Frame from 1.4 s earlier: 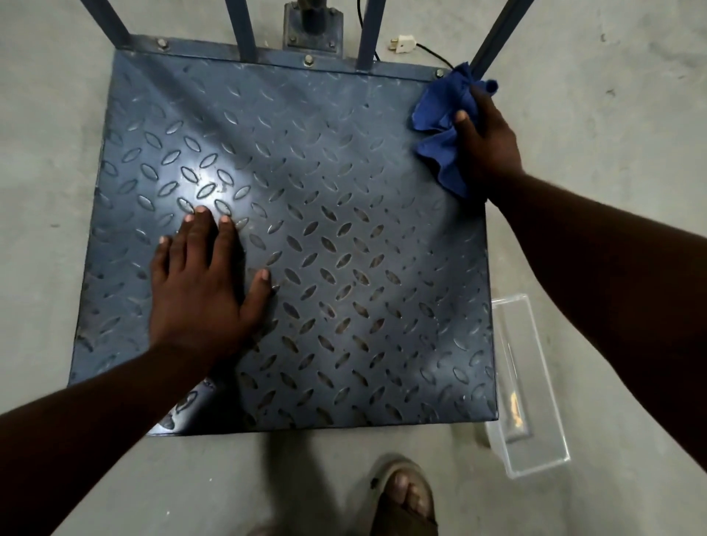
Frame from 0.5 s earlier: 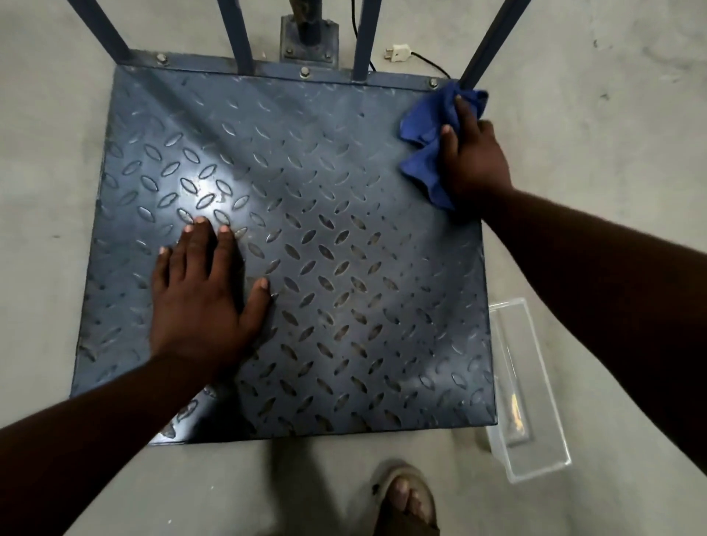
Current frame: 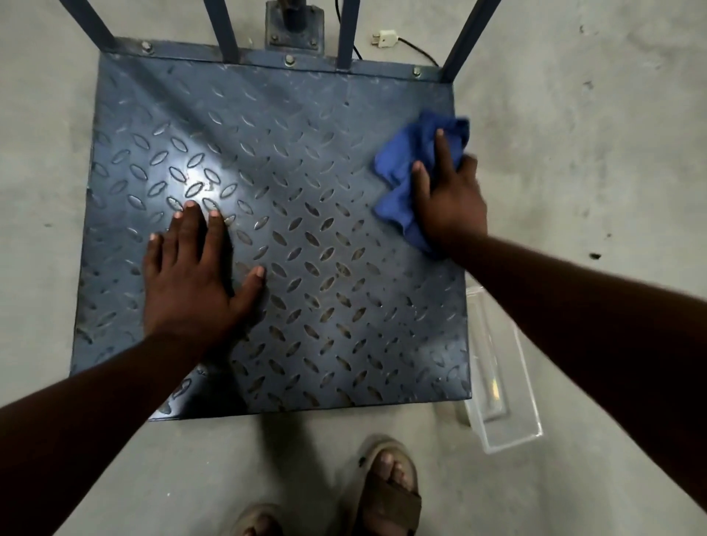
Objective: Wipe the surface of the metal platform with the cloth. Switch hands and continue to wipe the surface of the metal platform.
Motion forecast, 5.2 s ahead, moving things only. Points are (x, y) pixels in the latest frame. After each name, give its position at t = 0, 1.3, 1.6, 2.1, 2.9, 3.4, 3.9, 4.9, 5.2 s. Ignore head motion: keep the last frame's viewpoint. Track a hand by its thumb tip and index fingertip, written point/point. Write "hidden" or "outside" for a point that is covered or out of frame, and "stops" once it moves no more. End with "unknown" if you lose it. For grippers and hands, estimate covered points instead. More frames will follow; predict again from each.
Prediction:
blue cloth: (418, 175) (416, 121) (420, 195) (418, 109) (426, 137) (416, 179) (319, 209) stops
left hand: (256, 264)/(208, 208) (355, 222)/(313, 161) (356, 222)/(311, 161) (353, 220)/(308, 160) (352, 221)/(310, 162) (350, 225)/(312, 164) (323, 210)/(317, 204) (276, 280)/(273, 266) (356, 187)/(331, 204)
right hand: (417, 167)/(441, 135) (429, 111)/(443, 88) (438, 189)/(449, 157) (433, 104)/(443, 88) (441, 129)/(446, 105) (399, 208)/(406, 161) (433, 141)/(439, 115) (372, 227)/(386, 184) (373, 226)/(387, 185)

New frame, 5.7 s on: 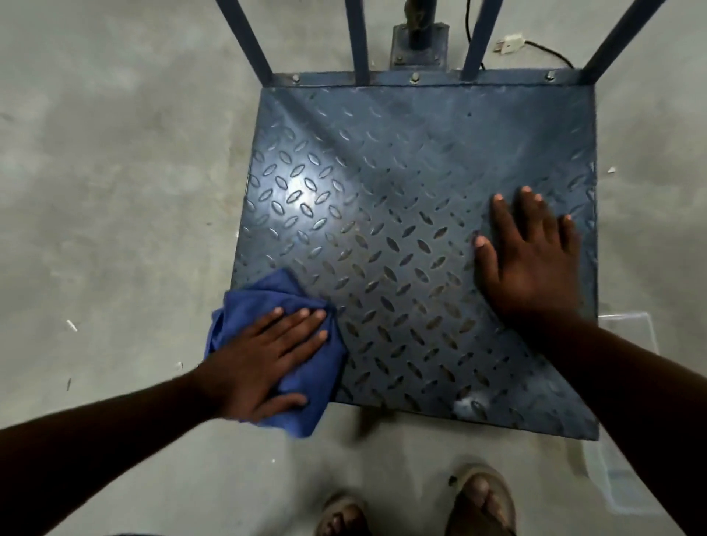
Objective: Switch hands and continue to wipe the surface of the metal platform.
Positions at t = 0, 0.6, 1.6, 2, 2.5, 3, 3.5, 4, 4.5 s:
blue cloth: (278, 348) (268, 328) (514, 384) (291, 344) (516, 383) (264, 337) (260, 323) (265, 258) (278, 163)
left hand: (308, 388)/(322, 323) (295, 359)/(310, 308) (505, 429)/(559, 418) (293, 380)/(341, 350) (521, 418)/(574, 416) (303, 394)/(294, 310) (314, 333)/(275, 265) (289, 243)/(238, 206) (294, 141)/(263, 150)
right hand: (487, 237)/(510, 194) (484, 238)/(507, 194) (487, 236)/(508, 195) (487, 235)/(510, 193) (486, 236)/(510, 193) (482, 238)/(504, 197) (395, 270)/(421, 218) stops

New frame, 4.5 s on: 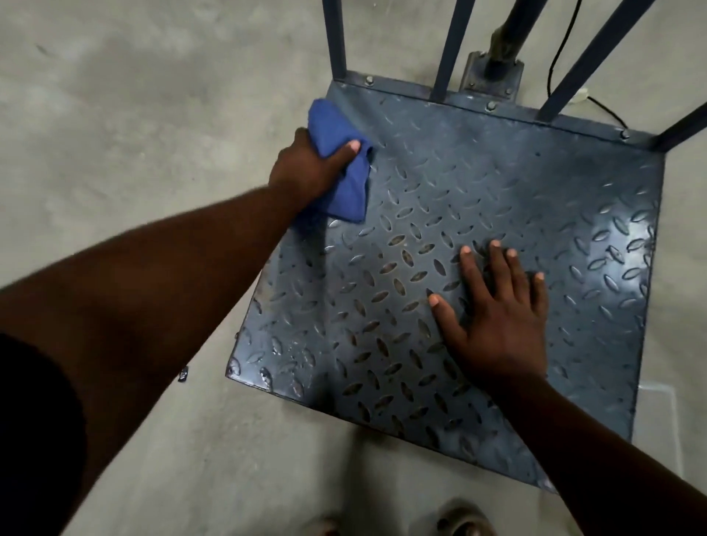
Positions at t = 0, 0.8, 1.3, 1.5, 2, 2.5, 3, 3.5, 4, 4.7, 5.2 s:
blue cloth: (338, 161) (286, 280) (278, 304) (280, 278) (346, 117) (422, 166) (406, 150) (414, 145) (506, 201) (498, 196) (497, 196)
left hand: (357, 142)/(318, 144) (306, 252)/(296, 270) (298, 277)/(287, 281) (313, 253)/(300, 259) (358, 101)/(322, 94) (460, 186)/(460, 134) (466, 159)/(436, 109) (453, 165)/(444, 115) (504, 169)/(519, 134) (452, 152)/(444, 144) (409, 262)/(391, 203)
right hand: (440, 294)/(474, 245) (440, 293)/(474, 246) (437, 295)/(473, 247) (437, 296)/(472, 248) (439, 298)/(473, 248) (438, 296)/(470, 248) (438, 295)/(472, 248) (440, 296)/(473, 248) (442, 295)/(468, 264) (442, 294)/(473, 256) (443, 297)/(477, 264)

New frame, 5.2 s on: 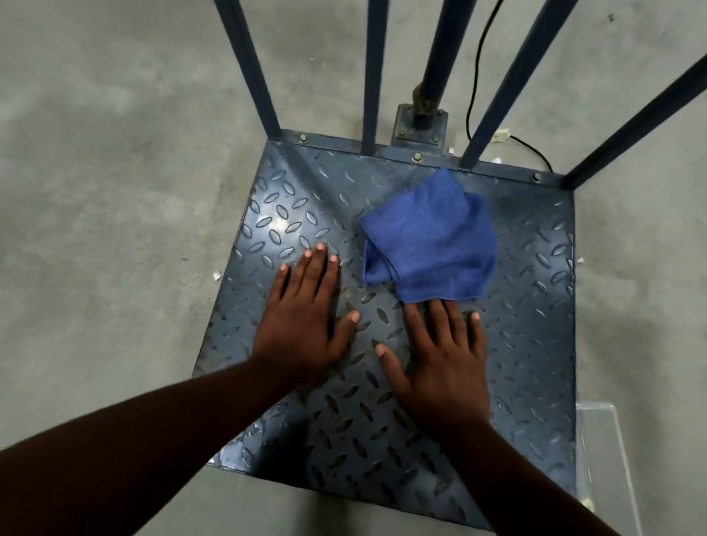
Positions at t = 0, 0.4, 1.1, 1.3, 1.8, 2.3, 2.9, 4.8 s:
blue cloth: (431, 239) (431, 239) (406, 232) (389, 233) (406, 202) (492, 209) (458, 366) (396, 458)
right hand: (386, 344)/(417, 305) (385, 345)/(414, 306) (374, 232)/(402, 189) (359, 233)/(382, 194) (383, 191)/(417, 161) (475, 197)/(512, 177) (447, 386)/(429, 334) (364, 491)/(326, 478)

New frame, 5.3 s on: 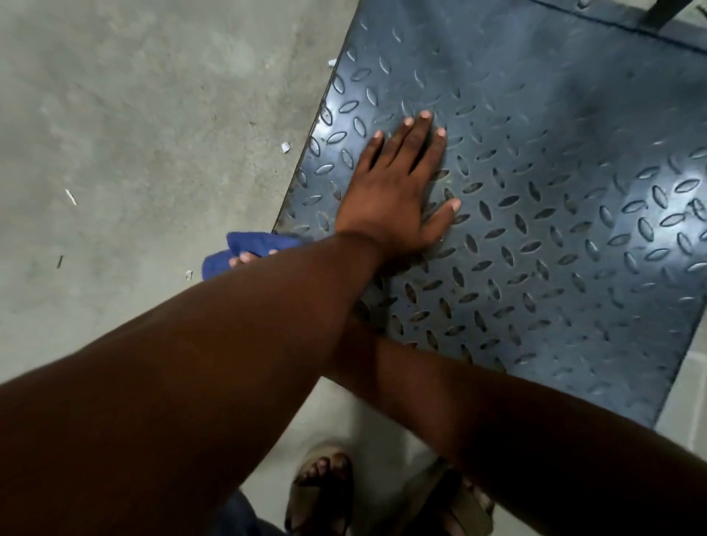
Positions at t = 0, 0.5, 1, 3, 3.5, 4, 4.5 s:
blue cloth: (439, 356) (424, 354) (393, 342) outside (688, 215) outside (630, 63)

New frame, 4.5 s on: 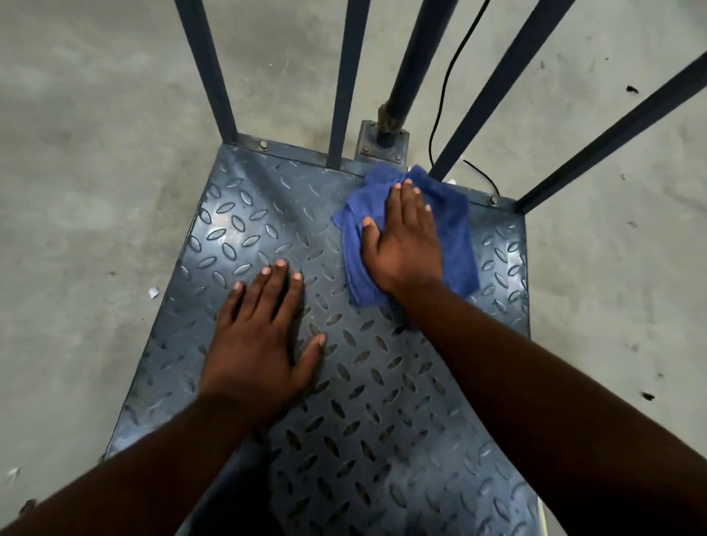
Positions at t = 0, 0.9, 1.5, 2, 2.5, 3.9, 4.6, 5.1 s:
blue cloth: (404, 234) (370, 202) (313, 283) (313, 283) (313, 283) (196, 399) (180, 454) (451, 494)
left hand: (319, 333)/(293, 272) (318, 333)/(292, 268) (306, 346)/(306, 333) (308, 333)/(293, 279) (209, 214)/(218, 193) (237, 423)/(280, 378) (182, 508)/(252, 462) outside/(497, 531)
right hand: (372, 217)/(400, 187) (348, 154)/(355, 161) (381, 209)/(365, 200) (381, 284)/(415, 246) (393, 272)/(420, 241) (390, 271)/(418, 240) (385, 267)/(415, 236) (393, 273)/(420, 240)

